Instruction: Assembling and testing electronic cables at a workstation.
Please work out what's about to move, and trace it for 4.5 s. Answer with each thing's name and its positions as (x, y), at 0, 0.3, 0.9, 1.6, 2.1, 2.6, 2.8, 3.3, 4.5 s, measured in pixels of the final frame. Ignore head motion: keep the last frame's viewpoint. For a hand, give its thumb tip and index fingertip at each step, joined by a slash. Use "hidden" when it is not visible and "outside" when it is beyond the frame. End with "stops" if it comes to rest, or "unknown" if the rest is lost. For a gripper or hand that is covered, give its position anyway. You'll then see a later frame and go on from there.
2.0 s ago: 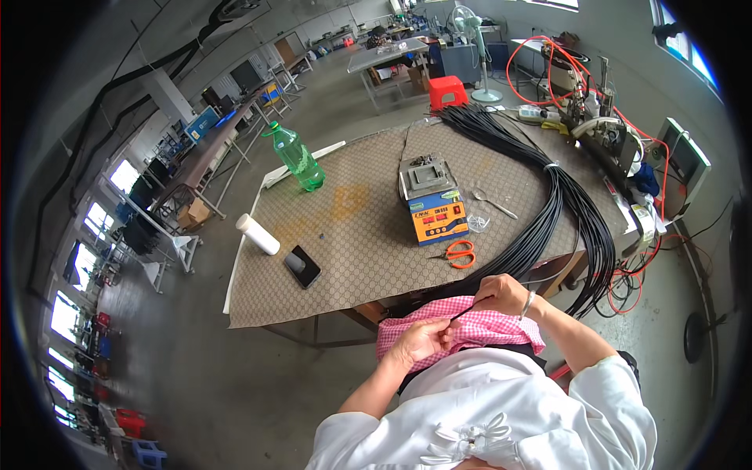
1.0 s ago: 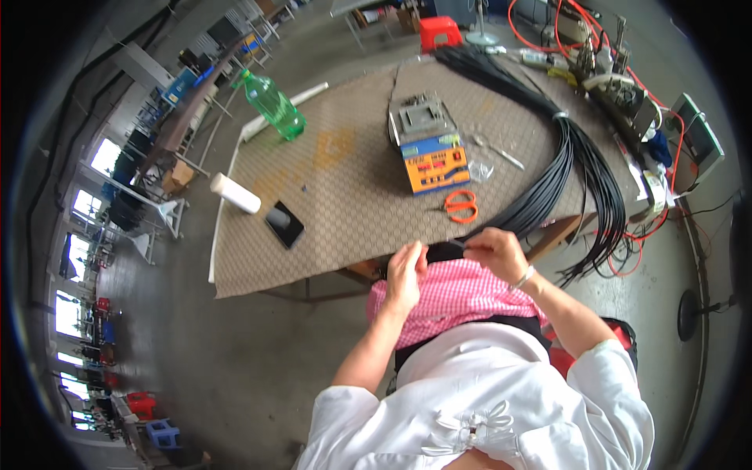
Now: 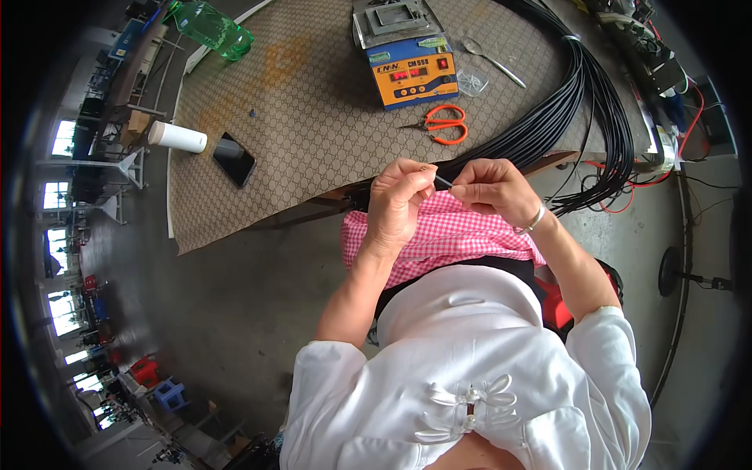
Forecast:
left hand: (426, 171)/(429, 169) (422, 157)/(419, 167) (434, 166)/(437, 163) (435, 171)/(436, 162) (428, 166)/(433, 161) (412, 158)/(427, 164) (412, 157)/(427, 166) (409, 159)/(426, 160) (417, 157)/(431, 166)
right hand: (458, 191)/(462, 194) (453, 192)/(459, 183) (464, 181)/(465, 183) (458, 180)/(462, 180) (457, 183)/(462, 185) (452, 185)/(457, 186) (451, 186)/(457, 186) (453, 181)/(451, 185) (461, 175)/(457, 186)

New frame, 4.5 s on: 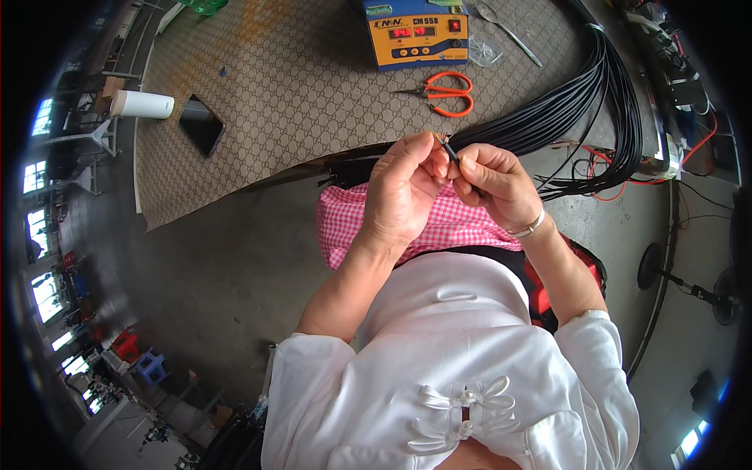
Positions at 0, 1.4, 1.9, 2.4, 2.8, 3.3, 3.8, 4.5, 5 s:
single black cable: (452, 155) (457, 152) (456, 160) (460, 130) (491, 79) (504, 55) (507, 56) (503, 55) (485, 7)
left hand: (418, 133)/(434, 147) (423, 135)/(438, 135) (426, 134)/(438, 145) (425, 117)/(444, 115) (426, 111)/(440, 109) (440, 157)/(444, 153) (447, 200)/(441, 182) (425, 221)/(415, 210) (425, 213)/(421, 201)
right hand: (468, 160)/(461, 171) (473, 156)/(463, 165) (478, 157)/(470, 172) (482, 132)/(472, 130) (506, 84)/(502, 81) (513, 51)/(514, 53) (517, 57)/(517, 52) (513, 54)/(511, 53) (502, 10)/(495, 6)

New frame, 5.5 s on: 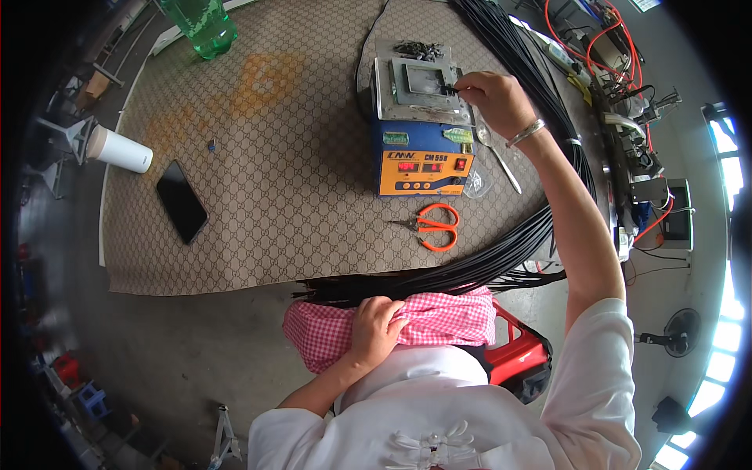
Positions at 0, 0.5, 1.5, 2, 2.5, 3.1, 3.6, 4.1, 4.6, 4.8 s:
single black cable: (455, 89) (445, 89) (441, 83) (452, 84) (454, 83) (445, 87) (442, 87) (456, 88) (490, 163) (468, 196)
left hand: (405, 322)/(402, 304) (405, 319)/(401, 303) (405, 318)/(399, 304) (404, 319)/(399, 304) (405, 318)/(398, 304) (404, 318)/(399, 305) (404, 318)/(398, 304) (404, 318)/(400, 304) (413, 266)/(409, 252) (414, 220)/(409, 202)
right hand: (464, 90)/(459, 85) (456, 87)/(452, 85) (455, 73)/(450, 74) (460, 87)/(460, 86) (462, 82)/(463, 78) (458, 84)/(457, 82) (455, 81)/(454, 78) (467, 92)/(461, 82) (469, 125)/(462, 117) (456, 154)/(447, 145)

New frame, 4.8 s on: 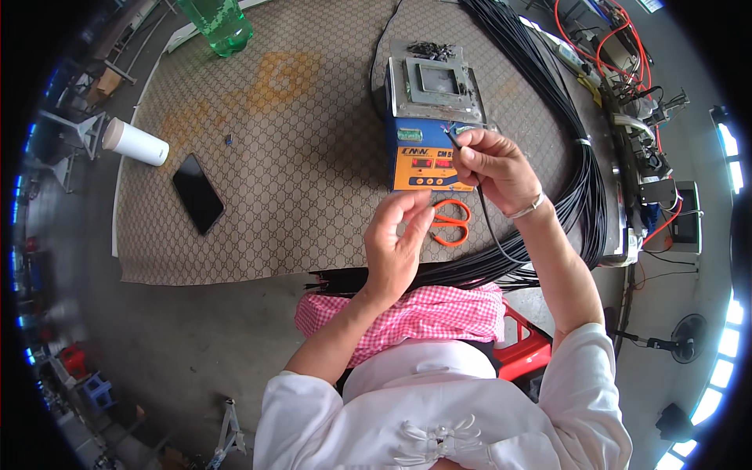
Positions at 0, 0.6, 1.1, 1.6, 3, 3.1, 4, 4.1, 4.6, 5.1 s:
single black cable: (479, 192) (450, 234) (431, 213) (432, 202) (458, 92) (456, 96) (420, 242) (418, 243) (416, 258) (418, 263)
orange-handled scissors: (444, 222) (444, 222) (444, 222) (444, 222) (444, 222) (444, 222) (439, 223) (438, 223) (458, 237) (449, 243)
left hand: (427, 214)/(423, 197) (415, 198)/(421, 189) (396, 191)/(413, 203) (399, 190)/(415, 196) (399, 216)/(409, 215) (401, 215)/(411, 213) (395, 210)/(406, 198) (392, 210)/(403, 198) (395, 215)/(406, 205) (399, 219)/(412, 212)
right hand: (468, 150)/(459, 143) (437, 206)/(431, 203) (443, 217)/(438, 213) (450, 206)/(440, 201) (466, 93)/(465, 88) (466, 102)/(463, 99) (453, 221)/(443, 208) (451, 224)/(439, 208) (442, 241)/(429, 225) (428, 249)/(427, 239)

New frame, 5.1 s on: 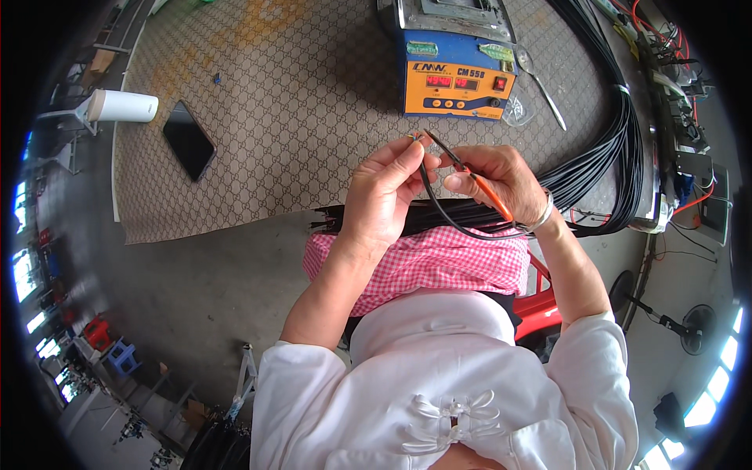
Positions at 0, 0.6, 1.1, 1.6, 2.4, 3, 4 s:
left hand: (411, 145)/(428, 139) (415, 145)/(428, 141) (423, 148)/(430, 142) (422, 148)/(428, 143) (426, 154)/(432, 145) (426, 153)/(432, 145) (419, 150)/(429, 145)
right hand: (447, 183)/(446, 171) (444, 183)/(450, 168) (458, 192)/(456, 171) (455, 193)/(462, 195) (451, 190)/(455, 193) (450, 184)/(452, 189) (448, 194)/(455, 196)

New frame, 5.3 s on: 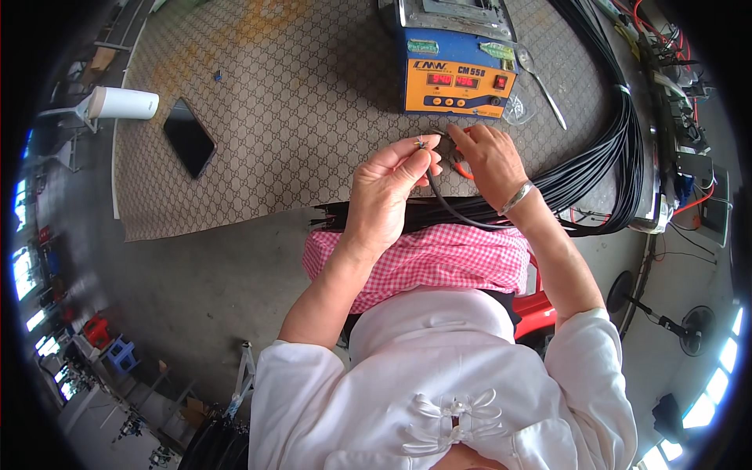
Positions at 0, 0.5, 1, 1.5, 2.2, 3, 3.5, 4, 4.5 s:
single black cable: (442, 200) (462, 206) (562, 269) (599, 130) (627, 140) hidden hidden hidden hidden
orange-handled scissors: (459, 161) (469, 148) stops
left hand: (421, 154)/(432, 139) (451, 172)/(454, 150) (470, 227)/(474, 213) (501, 207)/(499, 192) (462, 233)/(460, 223) (433, 226)/(423, 209) (428, 252)/(434, 243) (466, 252)/(469, 247) (458, 237)/(456, 236)
right hand: (466, 153)/(460, 132) (471, 238)/(463, 227) (565, 238)/(566, 233) (607, 123)/(606, 129) (622, 145)/(628, 142) (558, 224)/(556, 223) (556, 224)/(556, 212) (490, 246)/(491, 242) (487, 274)/(489, 265)

